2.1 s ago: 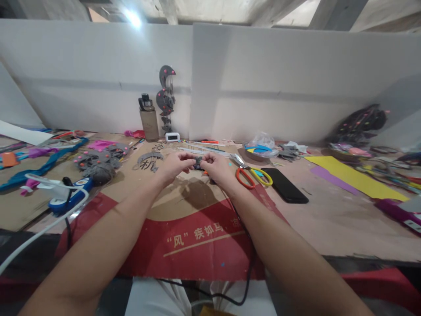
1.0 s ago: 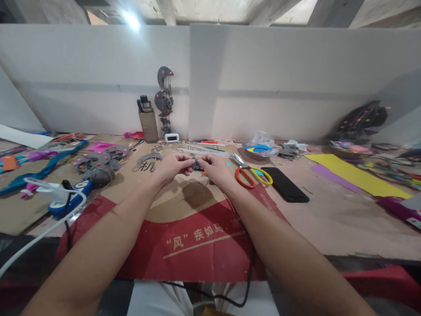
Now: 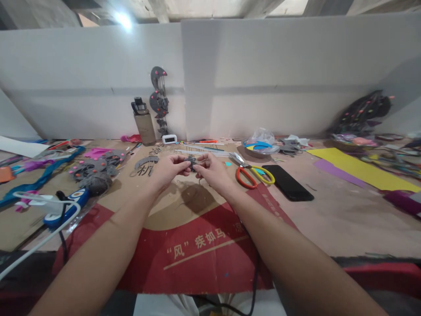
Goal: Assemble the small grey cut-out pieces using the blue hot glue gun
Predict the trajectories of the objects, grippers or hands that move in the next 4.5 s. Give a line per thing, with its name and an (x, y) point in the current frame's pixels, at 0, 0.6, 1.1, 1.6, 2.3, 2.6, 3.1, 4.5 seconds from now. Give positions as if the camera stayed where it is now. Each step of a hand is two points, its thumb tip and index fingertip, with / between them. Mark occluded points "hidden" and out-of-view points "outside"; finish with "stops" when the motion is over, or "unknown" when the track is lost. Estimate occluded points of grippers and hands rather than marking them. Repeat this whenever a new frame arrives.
small grey cut-out with string: (192, 164) (193, 162) (193, 163) (193, 164) (171, 149) (170, 146) (184, 152) (171, 143)
left hand: (192, 163)/(191, 162) (193, 161)/(191, 162) (194, 162)/(192, 163) (195, 166)/(193, 169) (173, 149)/(172, 150) (171, 146)/(170, 147) (183, 153)/(183, 152) (172, 147)/(170, 148)
right hand: (194, 165)/(198, 161) (197, 161)/(195, 170) (199, 162)/(196, 163) (200, 165)/(200, 167) (192, 164)/(193, 176) (178, 179)/(183, 177) (183, 170)/(181, 168) (207, 175)/(213, 171)

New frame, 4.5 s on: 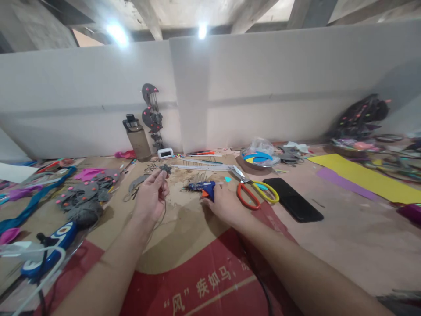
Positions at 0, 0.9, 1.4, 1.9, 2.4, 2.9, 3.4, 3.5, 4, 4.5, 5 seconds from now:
blue hot glue gun: (205, 188) (208, 170) (202, 178) (201, 179) (201, 180) (200, 180) (201, 179) (204, 176) (207, 183) (197, 187) (197, 187)
small grey cut-out with string: (166, 169) (172, 172) (171, 173) (173, 173) (173, 173) (173, 174) (172, 173) (170, 172) (176, 175) (185, 182) (188, 184)
left hand: (167, 174)/(165, 174) (173, 177)/(171, 179) (175, 177)/(172, 178) (176, 178)/(173, 178) (175, 178)/(173, 178) (175, 178)/(173, 177) (174, 178)/(171, 177) (173, 177)/(169, 177) (177, 179)/(175, 178) (185, 185)/(184, 183) (190, 186)/(188, 185)
right hand: (206, 197)/(213, 191) (206, 186)/(203, 181) (203, 192)/(200, 185) (201, 192)/(199, 185) (201, 193)/(197, 185) (201, 193)/(198, 187) (202, 193)/(200, 186) (203, 191)/(202, 183) (209, 191)/(211, 191) (190, 191)/(194, 178) (195, 185)/(195, 188)

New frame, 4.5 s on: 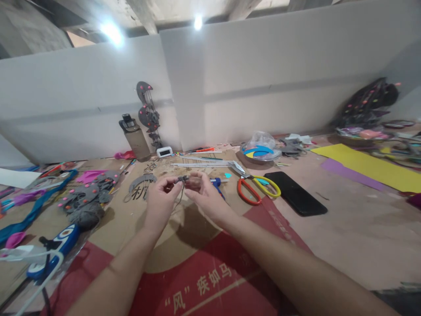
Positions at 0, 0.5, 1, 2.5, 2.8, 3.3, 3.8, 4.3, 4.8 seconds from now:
blue hot glue gun: (215, 183) (215, 183) (215, 183) (215, 183) (215, 183) (215, 183) (215, 183) (210, 186) (211, 164)
small grey cut-out with string: (183, 180) (186, 182) (189, 182) (194, 192) (194, 195) (189, 188) (157, 171) (159, 172) (169, 174)
left hand: (183, 183)/(181, 181) (187, 184)/(186, 183) (188, 184)/(187, 184) (191, 192)/(193, 190) (194, 199)/(194, 198) (185, 191)/(186, 192) (158, 174)/(156, 174) (159, 173)/(157, 174) (167, 176)/(166, 179)
right hand: (187, 189)/(192, 176) (193, 183)/(193, 185) (194, 182)/(194, 188) (198, 187)/(198, 192) (197, 192)/(197, 195) (195, 191)/(193, 189) (182, 220)/(172, 222) (210, 187)/(215, 185) (215, 182)/(212, 175)

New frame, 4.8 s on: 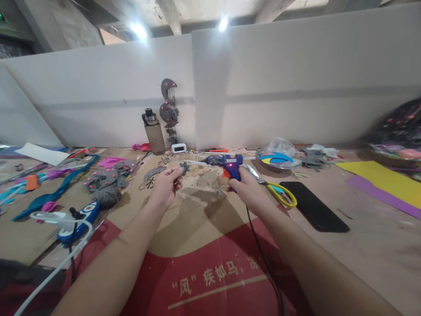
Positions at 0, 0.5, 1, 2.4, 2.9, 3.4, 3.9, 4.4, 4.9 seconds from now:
blue hot glue gun: (227, 163) (217, 170) (212, 173) (220, 185) (231, 196) stops
small grey cut-out with string: (185, 167) (186, 167) (187, 168) (189, 168) (197, 173) (201, 178) (199, 180) (197, 180) (197, 176)
left hand: (184, 169)/(182, 172) (185, 170)/(183, 172) (188, 171)/(186, 176) (189, 173)/(189, 172) (194, 178)/(195, 174) (198, 179)/(201, 178) (198, 182)/(199, 183) (198, 182)/(199, 182) (195, 178)/(196, 180)
right hand: (229, 181)/(226, 174) (217, 186)/(213, 178) (216, 189)/(211, 182) (224, 185)/(227, 185) (198, 176)/(201, 174) (203, 173)/(202, 176) (201, 174)/(202, 179) (198, 177)/(199, 182) (200, 180)/(201, 182)

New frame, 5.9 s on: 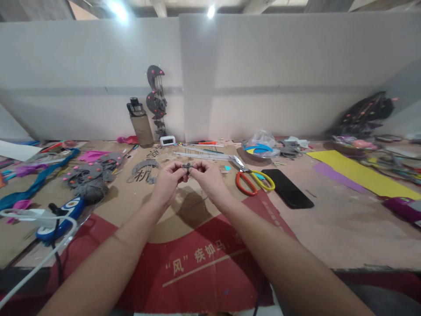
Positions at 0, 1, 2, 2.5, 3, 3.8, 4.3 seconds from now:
small grey cut-out with string: (187, 167) (187, 169) hidden hidden hidden (185, 174) (159, 158)
small grey star cut-out: hidden hidden hidden (174, 188) (181, 178) hidden hidden
right hand: (192, 169)/(194, 169) (190, 172)/(191, 172) (200, 165)/(204, 170) (178, 188)/(182, 194) (186, 179)/(190, 184) (190, 173)/(191, 175) (169, 210)/(173, 218)

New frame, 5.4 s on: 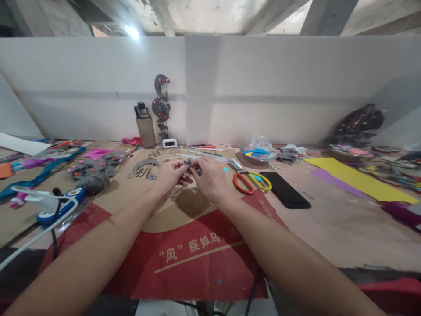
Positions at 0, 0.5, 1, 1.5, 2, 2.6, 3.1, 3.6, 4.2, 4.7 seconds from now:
blue hot glue gun: (215, 173) (215, 173) (215, 173) (215, 173) (215, 173) (215, 173) (215, 173) (215, 173) (206, 174) (202, 150)
small grey cut-out with string: (189, 163) (189, 165) (184, 162) (188, 164) (188, 165) (188, 165) (180, 161) (174, 155) stops
left hand: (191, 165)/(189, 169) (190, 167)/(188, 171) (183, 164)/(183, 165) (190, 165)/(188, 170) (192, 167)/(189, 172) (191, 167)/(189, 173) (182, 166)/(181, 167) (174, 157)/(171, 158) stops
right hand: (193, 168)/(192, 169) (195, 169)/(194, 169) (197, 168)/(192, 164) (193, 168)/(192, 167) (194, 169)/(193, 170) (195, 169)/(192, 166) (199, 165)/(198, 165) (197, 167)/(192, 170) (210, 183)/(212, 179) (204, 165)/(202, 158)

